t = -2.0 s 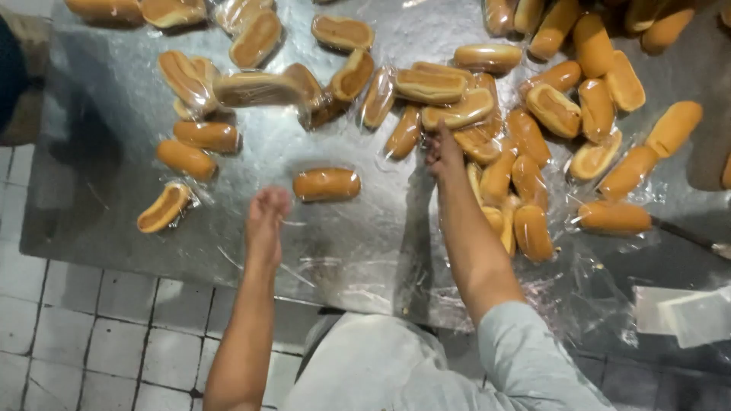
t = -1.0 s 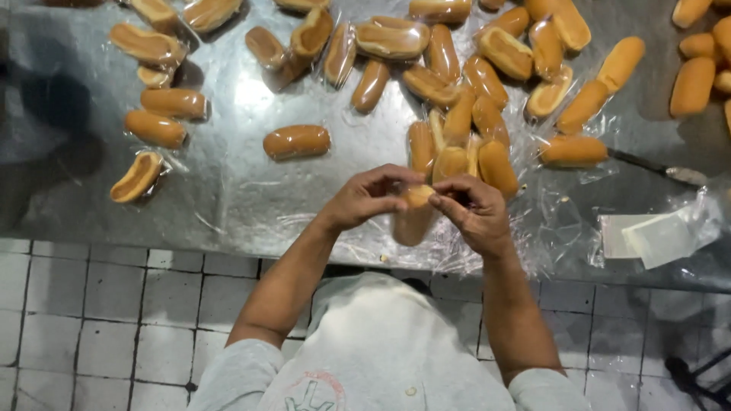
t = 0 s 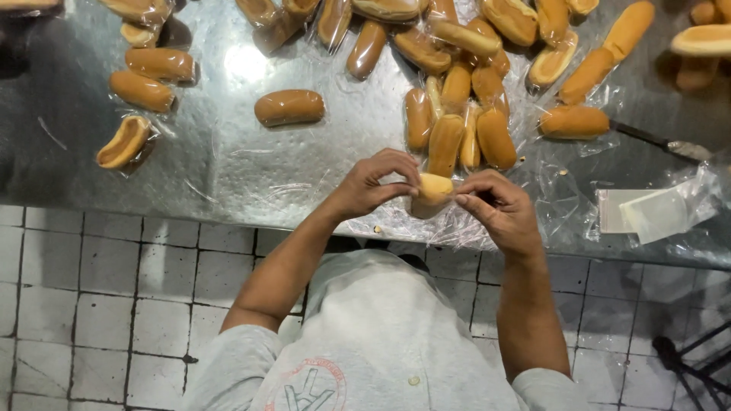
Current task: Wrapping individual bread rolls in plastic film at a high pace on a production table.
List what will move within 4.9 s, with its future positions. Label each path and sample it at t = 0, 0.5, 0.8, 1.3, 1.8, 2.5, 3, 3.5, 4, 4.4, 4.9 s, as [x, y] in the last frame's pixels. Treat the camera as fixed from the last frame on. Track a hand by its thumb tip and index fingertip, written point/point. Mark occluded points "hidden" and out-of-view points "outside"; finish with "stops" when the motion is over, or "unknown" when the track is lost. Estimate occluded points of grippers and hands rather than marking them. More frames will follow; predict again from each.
bread roll in clear wrapper: [432, 193] [406, 182] [409, 182] [404, 199] [391, 177] [213, 21] stops
bread roll in clear wrapper: [333, 21] [333, 21] [333, 21] [333, 21] [333, 21] [333, 21] [331, 46] [383, 183] [405, 195] [434, 190] [416, 188]
left hand: [420, 194]/[418, 185] [404, 184]/[392, 186] [402, 190]/[405, 174] [406, 157]/[400, 158] [378, 189]/[373, 184] [331, 75]/[324, 77] [322, 74]/[320, 75] [361, 149]/[345, 125] [406, 207]/[412, 163] [422, 190]/[418, 181] [412, 193]/[418, 186]
right hand: [453, 197]/[453, 190] [404, 196]/[409, 193] [402, 204]/[409, 202] [430, 212]/[435, 162] [403, 196]/[406, 195] [526, 265]/[527, 272] [429, 201]/[435, 185] [364, 183]/[374, 169] [418, 196]/[418, 190] [461, 198]/[464, 192] [405, 210]/[417, 202]

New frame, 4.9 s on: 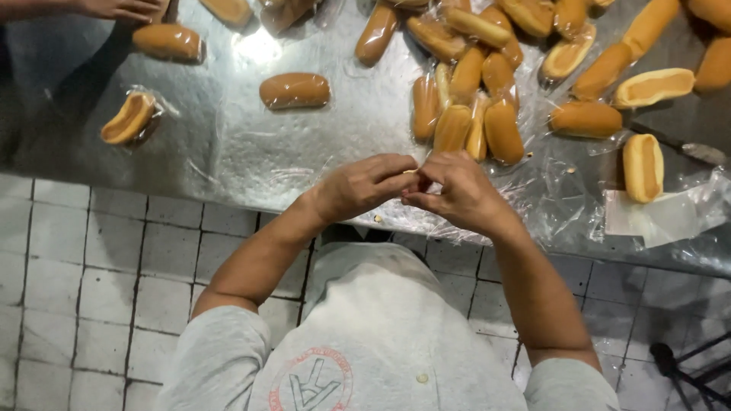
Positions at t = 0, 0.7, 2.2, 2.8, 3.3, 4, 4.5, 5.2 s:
bread roll in clear wrapper: [416, 178] [405, 162] [397, 140] outside outside outside hidden hidden
bread roll in clear wrapper: [452, 129] [452, 129] [452, 129] [447, 135] [416, 133] [411, 157] [427, 150] [419, 177]
left hand: [411, 183]/[417, 176] [409, 175]/[410, 163] [385, 163]/[377, 164] [283, 83]/[267, 75] [387, 107]/[390, 84] [406, 168]/[409, 147] [422, 164]/[422, 146] [411, 175]/[411, 168]
right hand: [402, 200]/[415, 192] [400, 192]/[416, 191] [413, 171]/[418, 172] [460, 98]/[467, 95] [426, 113]/[433, 78] [413, 152]/[420, 150] [427, 171]/[429, 167] [438, 186]/[436, 182]

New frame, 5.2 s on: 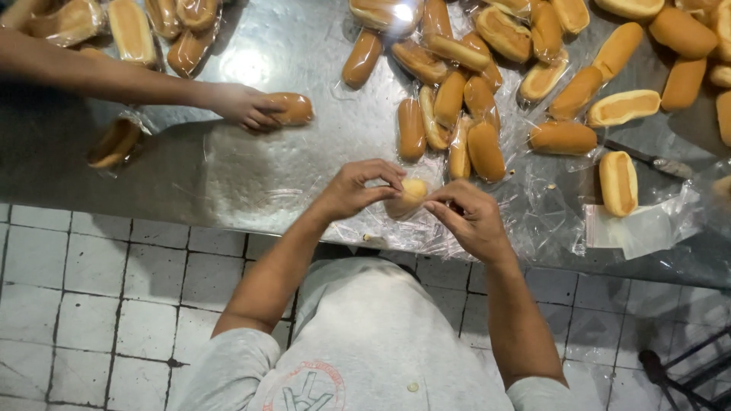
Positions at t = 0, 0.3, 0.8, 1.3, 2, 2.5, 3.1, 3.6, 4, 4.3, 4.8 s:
bread roll in clear wrapper: [408, 196] [411, 184] [398, 202] [393, 157] outside hidden hidden hidden hidden hidden hidden
bread roll in clear wrapper: [485, 150] [485, 150] [485, 150] [485, 150] [486, 141] [398, 190] [424, 189] [400, 177] [404, 197] [408, 214] [366, 227]
left hand: [400, 194]/[400, 188] [411, 194]/[410, 195] [391, 179]/[389, 178] [384, 152]/[376, 155] [291, 126]/[286, 117] [408, 207]/[416, 182] [408, 199]/[409, 189] [421, 187]/[409, 192] [406, 195]/[401, 189] [410, 182]/[413, 157] [354, 180]/[343, 159]
right hand: [427, 205]/[424, 201] [411, 201]/[415, 196] [538, 200]/[511, 197] [413, 162]/[421, 161] [474, 170]/[493, 160] [424, 177]/[426, 161] [437, 200]/[439, 192] [430, 202]/[433, 197] [458, 216]/[463, 215] [462, 182]/[465, 167] [389, 240]/[380, 207]

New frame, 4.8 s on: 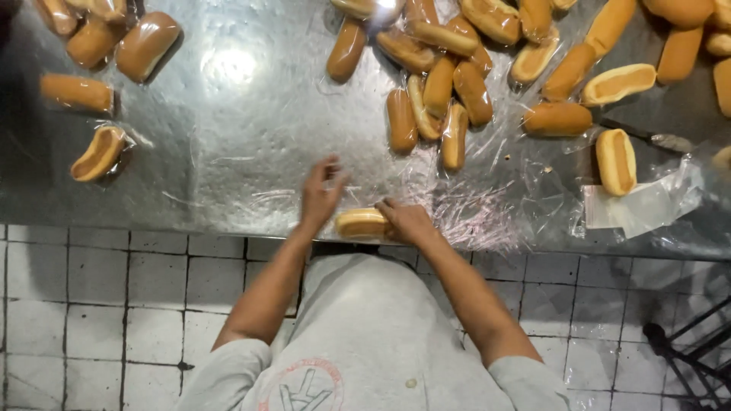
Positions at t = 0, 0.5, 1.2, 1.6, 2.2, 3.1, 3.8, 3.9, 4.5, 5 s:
bread roll in clear wrapper: [364, 224] [383, 188] [395, 198] [379, 188] [233, 30] hidden hidden hidden hidden hidden
bread roll in clear wrapper: [453, 136] [453, 136] [453, 136] [453, 136] [447, 140] [398, 209] [385, 227] [387, 219] [411, 195] [372, 187]
left hand: [348, 178]/[336, 157] [370, 186]/[379, 162] [385, 167]/[388, 168] [367, 191]/[361, 190] [353, 165]/[346, 130] [402, 209]/[410, 179] [394, 216]/[401, 192] [392, 214]/[398, 189] [403, 201]/[399, 193] [403, 195]/[397, 197]
right hand: [388, 236]/[377, 203] [406, 206]/[397, 214] [428, 172]/[428, 170] [388, 200]/[395, 195] [442, 176]/[456, 171] [428, 192]/[431, 184] [418, 214]/[425, 184] [416, 204]/[419, 196] [435, 198]/[434, 191] [406, 202]/[409, 197]

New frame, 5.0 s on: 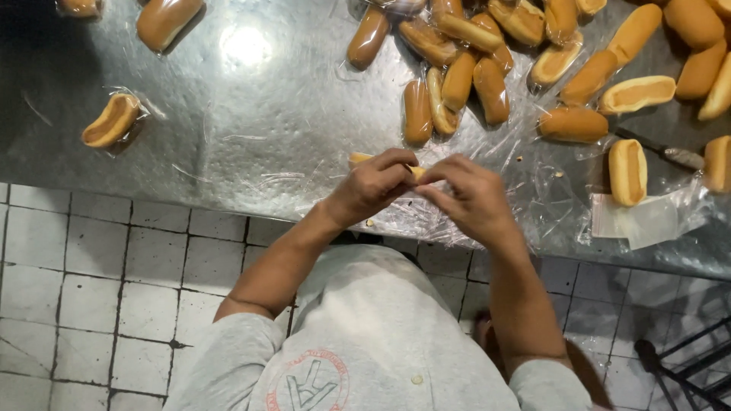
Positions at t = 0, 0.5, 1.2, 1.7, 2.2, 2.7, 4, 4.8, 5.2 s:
bread roll in clear wrapper: [391, 168] [408, 184] [368, 161] outside outside stops
bread roll in clear wrapper: [417, 111] [417, 111] [417, 111] [394, 120] [388, 167] [411, 168] [396, 164] [403, 149] [386, 141]
left hand: [419, 181]/[412, 183] [399, 158]/[398, 154] [368, 187]/[362, 179] [337, 122]/[331, 121] [393, 185]/[408, 141] [419, 175]/[414, 170] [402, 156]/[399, 153] [390, 162]/[381, 121] [380, 145]/[382, 123]
right hand: [422, 187]/[425, 182] [535, 177]/[540, 183] [384, 178]/[386, 180] [383, 148]/[399, 152] [409, 151]/[412, 142] [446, 184]/[447, 178] [475, 165]/[475, 168] [409, 150]/[411, 147] [400, 141]/[400, 141]

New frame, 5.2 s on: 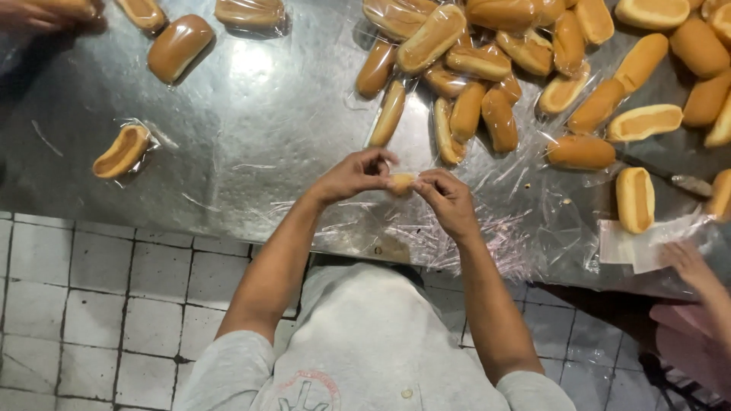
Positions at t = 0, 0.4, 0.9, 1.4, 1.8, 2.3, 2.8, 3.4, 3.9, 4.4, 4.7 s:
bread roll in clear wrapper: [401, 185] [395, 229] [410, 189] [391, 197] [240, 44] [233, 41] stops
bread roll in clear wrapper: [387, 114] [387, 114] [387, 114] [387, 114] [384, 107] [386, 209] [379, 238] [294, 214] [314, 228] [361, 213] [360, 240]
left hand: [394, 186]/[396, 164] [396, 217]/[398, 204] [410, 170]/[407, 167] [384, 223]/[389, 205] [318, 155]/[298, 131] [394, 230]/[403, 186] [375, 223]/[373, 211] [352, 219]/[352, 217] [343, 209]/[340, 205] [376, 196]/[379, 194] [391, 211]/[391, 189]
right hand: [414, 183]/[415, 183] [419, 213]/[418, 211] [438, 179]/[437, 177] [406, 214]/[405, 218] [379, 134]/[390, 134] [407, 199]/[410, 166] [398, 220]/[399, 213] [356, 224]/[359, 222] [451, 226]/[457, 230] [386, 206]/[388, 207] [407, 188]/[406, 192]

